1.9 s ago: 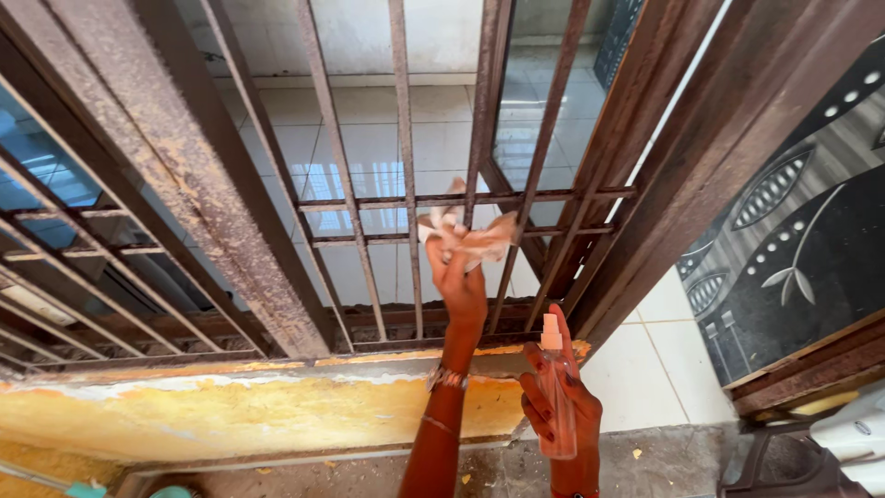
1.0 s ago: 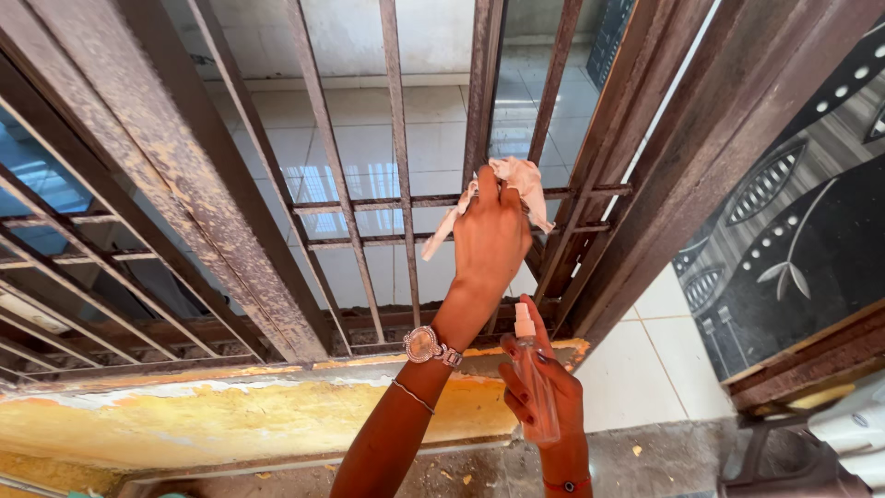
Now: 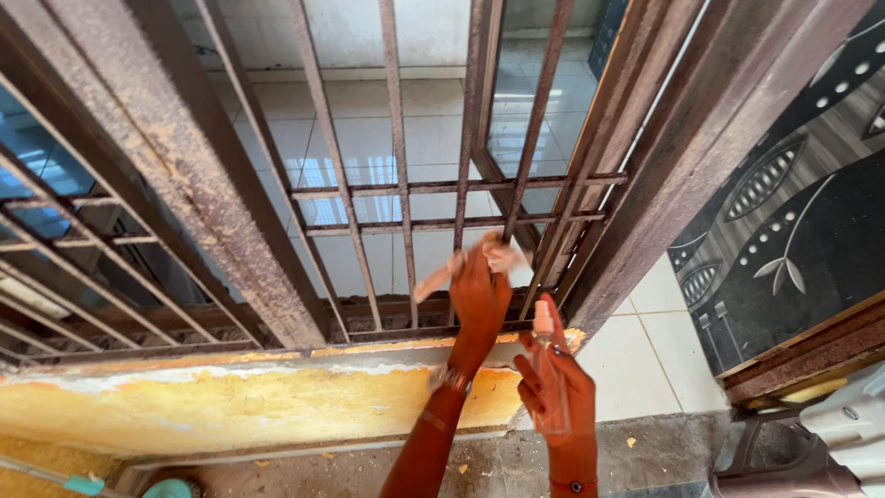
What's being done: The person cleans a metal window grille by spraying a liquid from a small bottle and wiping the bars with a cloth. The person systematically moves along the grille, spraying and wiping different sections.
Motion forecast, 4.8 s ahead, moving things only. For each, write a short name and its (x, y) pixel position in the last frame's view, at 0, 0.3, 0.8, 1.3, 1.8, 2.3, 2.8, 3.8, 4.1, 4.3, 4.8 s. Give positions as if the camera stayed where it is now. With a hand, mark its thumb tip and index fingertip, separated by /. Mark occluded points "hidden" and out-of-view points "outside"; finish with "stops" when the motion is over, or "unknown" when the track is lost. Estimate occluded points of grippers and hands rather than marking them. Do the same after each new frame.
pale pink cloth: (487, 260) (475, 187) (453, 247) (418, 188) (418, 199) (414, 287) (409, 173) (369, 170) (380, 192) (395, 253) (450, 135)
small clear spray bottle: (552, 372) (535, 375) (529, 369) (492, 359) (479, 350) (486, 367) (475, 360) (471, 365) (461, 364) (474, 364) (459, 361)
left hand: (499, 267)/(490, 246) (482, 206)/(465, 178) (465, 252)/(449, 256) (406, 180)/(390, 180) (400, 209)/(398, 197) (402, 278)/(400, 275) (386, 167)/(382, 148) (407, 148)/(374, 145) (419, 206)/(394, 182) (410, 261)/(402, 250) (480, 146)/(449, 128)
right hand: (554, 350)/(547, 294) (538, 350)/(532, 296) (533, 345)/(539, 290) (493, 343)/(503, 288) (484, 334)/(500, 267) (496, 357)/(502, 280) (480, 343)/(494, 273) (470, 348)/(497, 280) (458, 346)/(484, 282) (472, 345)/(496, 283) (457, 343)/(482, 280)

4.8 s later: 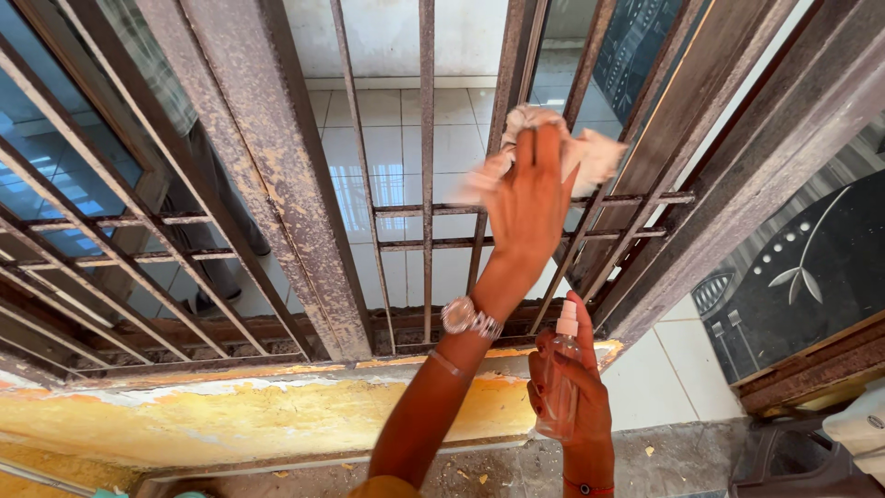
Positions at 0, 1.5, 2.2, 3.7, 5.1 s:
pale pink cloth: (546, 155) (571, 205) (549, 185) (481, 191) (432, 257)
small clear spray bottle: (559, 373) (602, 359) (602, 359) (537, 353) (515, 365)
left hand: (575, 165)/(548, 148) (576, 203)/(573, 206) (550, 207)/(526, 212) (506, 194)/(480, 204) (447, 270)/(428, 273)
right hand: (560, 356)/(572, 294) (581, 343)/(625, 316) (575, 348)/(618, 311) (508, 346)/(545, 297) (489, 355)/(523, 307)

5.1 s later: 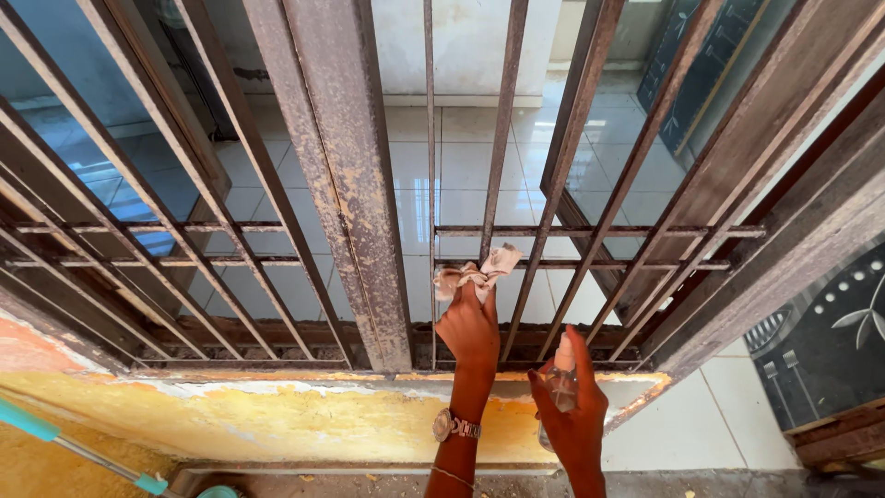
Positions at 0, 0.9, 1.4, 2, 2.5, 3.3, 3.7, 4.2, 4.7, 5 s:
pale pink cloth: (477, 273) (523, 238) (549, 258) (550, 249) (599, 243) (615, 273) (646, 243) (640, 270) (673, 244) (648, 288)
small clear spray bottle: (559, 387) (588, 383) (577, 380) (613, 398) (621, 391) (666, 397) (648, 386) (667, 396) (709, 409) (716, 410)
left hand: (491, 286)/(472, 288) (529, 256)/(515, 250) (544, 276)/(531, 259) (542, 263)/(536, 249) (587, 263)/(576, 236) (613, 279)/(609, 266) (635, 257)/(635, 244) (648, 302)/(643, 286) (667, 274)/(670, 251) (631, 329)/(638, 307)
right hand: (532, 375)/(569, 328) (560, 373)/(601, 326) (545, 367)/(584, 318) (582, 383)/(629, 337) (588, 376)/(636, 329) (635, 377)/(692, 334) (617, 376)/(666, 334) (636, 380)/(685, 336) (681, 392)/(737, 350) (684, 394)/(743, 350)

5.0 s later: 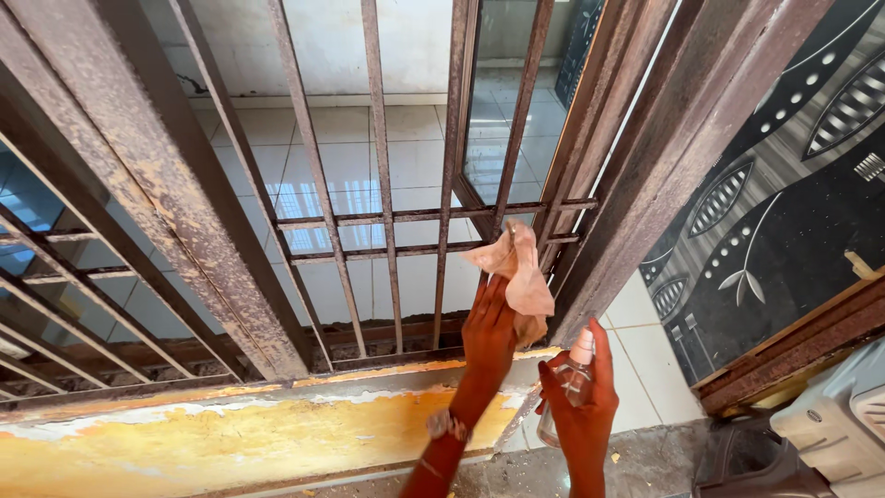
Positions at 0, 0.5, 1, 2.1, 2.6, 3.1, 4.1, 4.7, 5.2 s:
pale pink cloth: (519, 271) (460, 250) (419, 249) (402, 240) (425, 237) (447, 235) (488, 293) (542, 251) (504, 175)
small clear spray bottle: (570, 382) (475, 303) (450, 288) (454, 356) (458, 362) (473, 366) (536, 372) (555, 381) (547, 380)
left hand: (507, 313)/(510, 291) (448, 223)/(451, 189) (417, 298)/(419, 274) (404, 250)/(394, 237) (427, 266)/(423, 258) (455, 249)/(445, 243) (497, 302)/(495, 290) (543, 267)/(543, 244) (504, 207)/(509, 170)
right hand: (543, 371)/(590, 323) (453, 303)/(492, 252) (447, 269)/(475, 228) (449, 332)/(482, 291) (450, 337)/(486, 294) (463, 339)/(501, 296) (531, 344)/(567, 304) (551, 350)/(586, 311) (541, 351)/(574, 308)

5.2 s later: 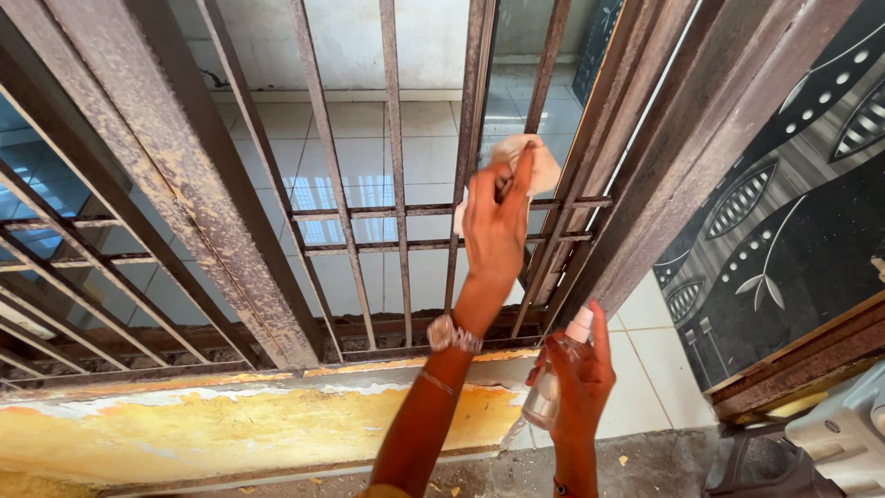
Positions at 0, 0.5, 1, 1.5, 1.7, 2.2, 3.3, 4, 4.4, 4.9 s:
pale pink cloth: (523, 166) (482, 304) (479, 223) (428, 192) (428, 213) (383, 260) (376, 328) (374, 207) (372, 303) (367, 247)
small clear spray bottle: (556, 372) (548, 377) (510, 376) (507, 369) (484, 373) (459, 377) (414, 293) (431, 378) (435, 378) (457, 397)
left hand: (521, 198)/(528, 161) (484, 302)/(463, 273) (471, 239)/(462, 208) (416, 206)/(401, 183) (421, 227)/(406, 205) (374, 272)/(361, 254) (372, 332)/(366, 322) (373, 226)/(359, 211) (365, 321)/(361, 306) (366, 258)/(356, 257)
right hand: (551, 343)/(587, 302) (541, 349)/(578, 308) (500, 350)/(535, 304) (499, 340)/(536, 295) (473, 343)/(509, 295) (454, 361)/(474, 295) (420, 293)/(382, 275) (413, 372)/(415, 330) (418, 362)/(455, 334) (450, 373)/(486, 370)

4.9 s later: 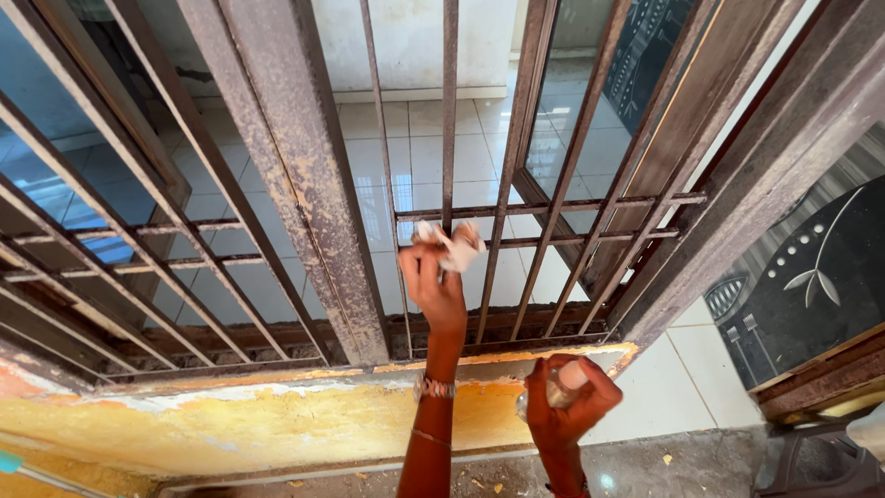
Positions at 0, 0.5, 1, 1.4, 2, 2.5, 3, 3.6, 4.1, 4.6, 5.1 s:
pale pink cloth: (454, 246) (478, 267) (494, 278) (494, 247) (614, 193) (594, 248) (629, 197) (612, 238) (624, 187) (600, 211) (543, 361)
small clear spray bottle: (553, 389) (614, 387) (566, 413) (607, 397) (649, 393) (639, 391) (615, 382) (660, 401) (639, 404) (649, 390) (659, 395)
left hand: (451, 257)/(445, 255) (478, 276)/(470, 275) (494, 287)/(486, 284) (492, 256)/(483, 253) (608, 202)/(606, 192) (589, 259)/(593, 249) (616, 204)/(619, 195) (596, 256)/(603, 236) (607, 194)/(611, 184) (593, 226)/(587, 221) (536, 366)/(536, 354)
right hand: (542, 366)/(583, 362) (601, 358)/(658, 356) (547, 389)/(599, 395) (594, 366)/(648, 369) (639, 359)/(698, 362) (621, 362)/(680, 357) (590, 362)/(642, 348) (636, 379)/(694, 359) (624, 375)/(679, 349) (629, 366)/(683, 341) (640, 372)/(693, 346)

